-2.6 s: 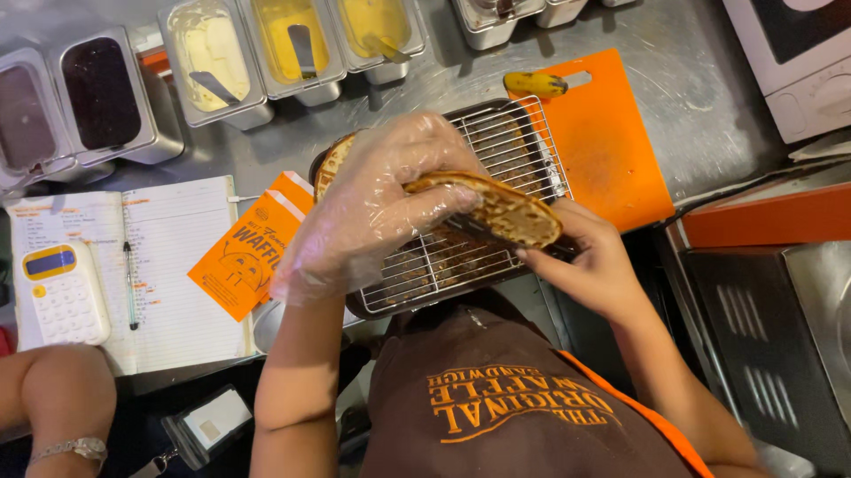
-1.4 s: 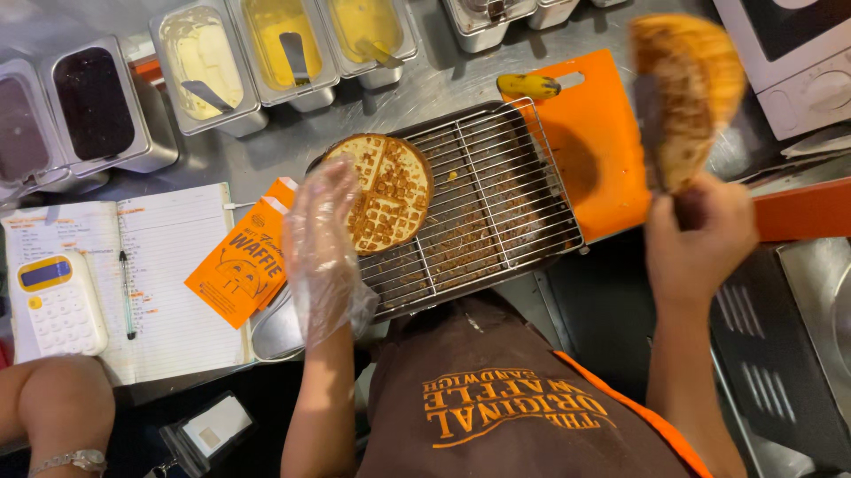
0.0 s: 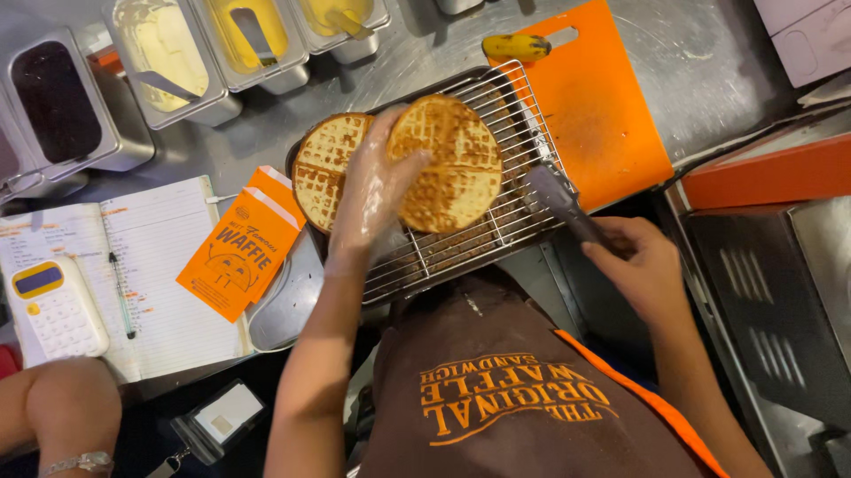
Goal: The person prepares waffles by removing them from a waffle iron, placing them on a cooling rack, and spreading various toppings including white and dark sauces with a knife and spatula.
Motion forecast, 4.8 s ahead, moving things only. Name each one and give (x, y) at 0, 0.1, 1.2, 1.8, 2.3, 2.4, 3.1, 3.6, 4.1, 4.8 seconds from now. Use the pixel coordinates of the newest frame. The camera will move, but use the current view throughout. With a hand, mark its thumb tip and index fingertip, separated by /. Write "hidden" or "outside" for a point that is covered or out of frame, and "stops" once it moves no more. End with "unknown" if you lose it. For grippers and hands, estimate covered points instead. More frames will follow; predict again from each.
golden waffle with chocolate spread: (443, 163) (434, 162) (432, 160) (463, 125) (473, 166) (468, 177) (459, 155) (426, 140) outside outside
metal tongs: (574, 215) (549, 244) (556, 195) (548, 205) (529, 187) (557, 178) (616, 123) stops
left hand: (428, 151)/(412, 107) (410, 143)/(400, 90) (445, 152)/(409, 86) (402, 112)/(396, 93) (432, 152)/(459, 159) (427, 160)/(459, 160) (428, 163)/(459, 146) (408, 139)/(431, 118) (343, 14)/outside outside
right hand: (578, 247)/(582, 222) (570, 264)/(570, 236) (568, 225)/(576, 197) (552, 229)/(545, 208) (535, 222)/(539, 195) (558, 210)/(568, 181) outside outside outside outside

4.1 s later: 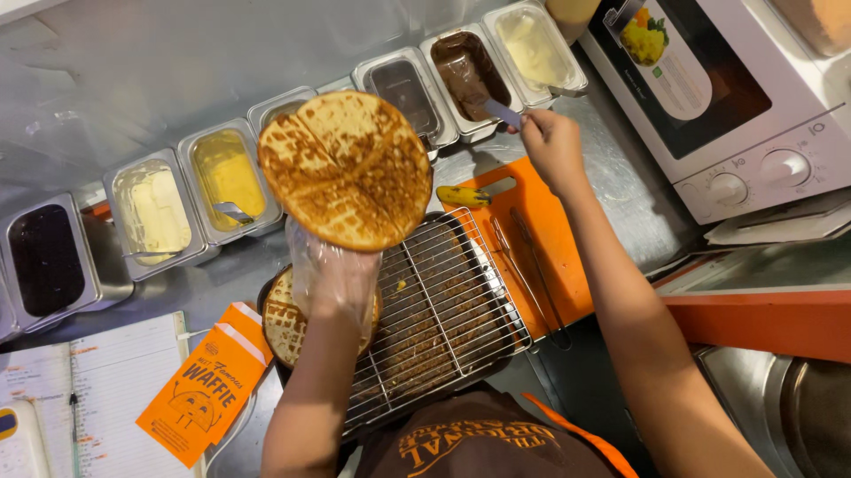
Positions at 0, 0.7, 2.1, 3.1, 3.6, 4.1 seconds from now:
golden waffle with chocolate spread: (346, 170) (404, 75) (431, 294) (437, 293) stops
metal spreading knife: (500, 112) (514, 54) (496, 328) (499, 301) (477, 314) (504, 340)
left hand: (306, 193)/(331, 164) (342, 59)/(393, 40) (426, 269)/(427, 233) stops
right hand: (526, 119)/(515, 126) (560, 84)/(539, 96) (524, 363)/(520, 341) (518, 331)/(519, 311) (504, 350)/(502, 330) (528, 375)/(525, 350)

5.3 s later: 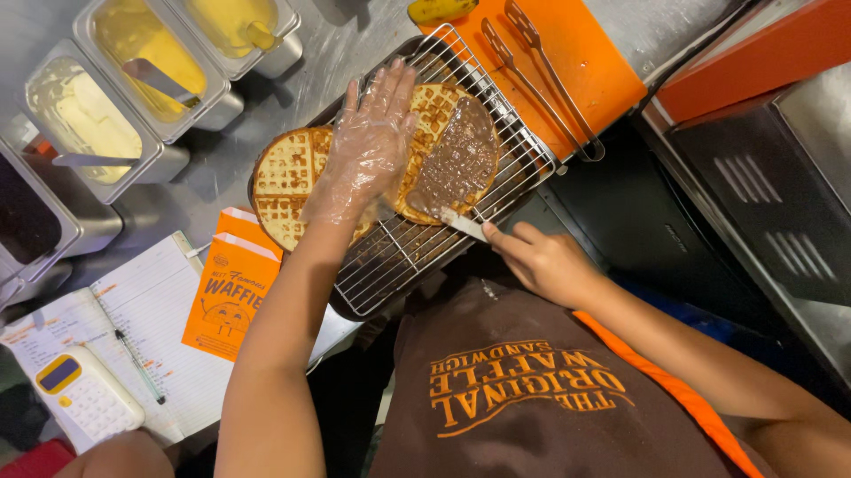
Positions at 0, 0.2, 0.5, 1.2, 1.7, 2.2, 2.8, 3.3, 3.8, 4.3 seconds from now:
golden waffle with chocolate spread: (433, 153) (433, 151) (436, 153) (424, 153) (423, 151) (412, 152) (422, 151) stops
metal spreading knife: (469, 227) (466, 228) (478, 225) (526, 229) (524, 217) (470, 203) (464, 209) (438, 232) (498, 230) (486, 221)
left hand: (412, 113)/(411, 67) (414, 114)/(413, 69) (420, 114)/(418, 71) (367, 200)/(404, 91) (380, 136)/(383, 76) (370, 156)/(359, 108) (372, 155)/(367, 107) (370, 155)/(368, 108) (372, 152)/(372, 106) (383, 136)/(382, 92)
right hand: (500, 253)/(485, 223) (511, 260)/(495, 231) (518, 240)/(516, 244) (563, 241)/(550, 252) (571, 246)/(557, 255) (508, 234)/(505, 217) (501, 239)/(496, 225) (483, 262)/(469, 241) (545, 267)/(528, 243) (545, 260)/(526, 236)

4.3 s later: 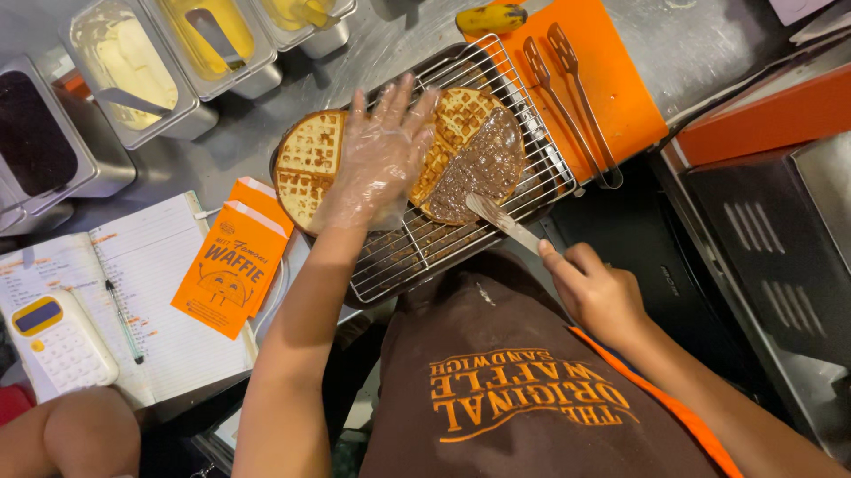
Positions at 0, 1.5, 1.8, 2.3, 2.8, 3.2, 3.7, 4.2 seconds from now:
metal spreading knife: (512, 228) (474, 242) (474, 226) (515, 231) (530, 171) (554, 192) (534, 146) (524, 208)
right hand: (563, 275)/(549, 248) (526, 282)/(506, 253) (528, 270)/(512, 240) (567, 275)/(547, 246) (567, 222)/(557, 192) (595, 236)/(585, 209) (573, 190)/(561, 165) (564, 249)/(555, 222)

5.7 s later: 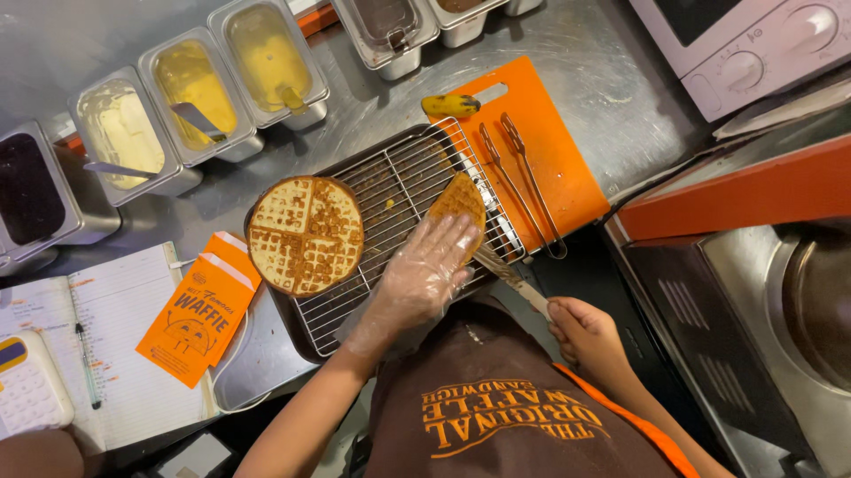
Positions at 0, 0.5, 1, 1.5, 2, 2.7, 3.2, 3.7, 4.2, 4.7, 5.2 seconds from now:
golden waffle with chocolate spread: (452, 223) (432, 230) (423, 249) (433, 240) stops
plain round waffle: (306, 235) (306, 235) (306, 235) (306, 235) (306, 235) (306, 235) (306, 235) (306, 235) (301, 243) (350, 200) (345, 212)
left hand: (473, 276)/(478, 227) (459, 266)/(444, 217) (363, 307)/(355, 265) (401, 344)/(447, 307) (411, 331)/(466, 316) (448, 325)/(471, 291) (490, 338)/(470, 260) (266, 245)/(281, 162) (308, 239)/(298, 172) (350, 183)/(349, 144) (330, 194)/(321, 158)
right hand: (556, 312)/(544, 315) (527, 45)/(529, 42) (391, 118)/(389, 111) (495, 269)/(495, 274) (553, 315)/(545, 307) (458, 417)/(466, 412) (445, 428)/(448, 416) (397, 381)/(397, 373) (417, 365)/(411, 356) (451, 293)/(439, 293) (496, 234)/(482, 219)

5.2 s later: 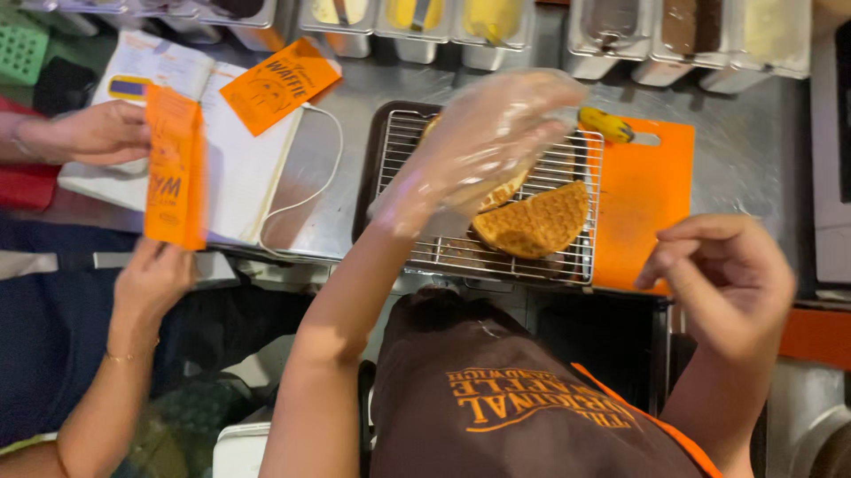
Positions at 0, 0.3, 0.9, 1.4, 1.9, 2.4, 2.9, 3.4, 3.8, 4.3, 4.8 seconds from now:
left hand: (564, 130)/(579, 98) (486, 216)/(498, 198) (483, 445)/(492, 430) outside outside outside outside (450, 374)/(455, 352) (453, 223)/(461, 213) (485, 168)/(483, 134) (523, 195)/(543, 143)
right hand: (663, 262)/(663, 242) outside (651, 307)/(634, 269) (613, 427)/(604, 416) (484, 449)/(483, 437) (478, 457)/(478, 446) (481, 424)/(479, 415) (506, 358)/(503, 351) (504, 340)/(503, 332) (472, 322)/(453, 319) (444, 335)/(421, 331)

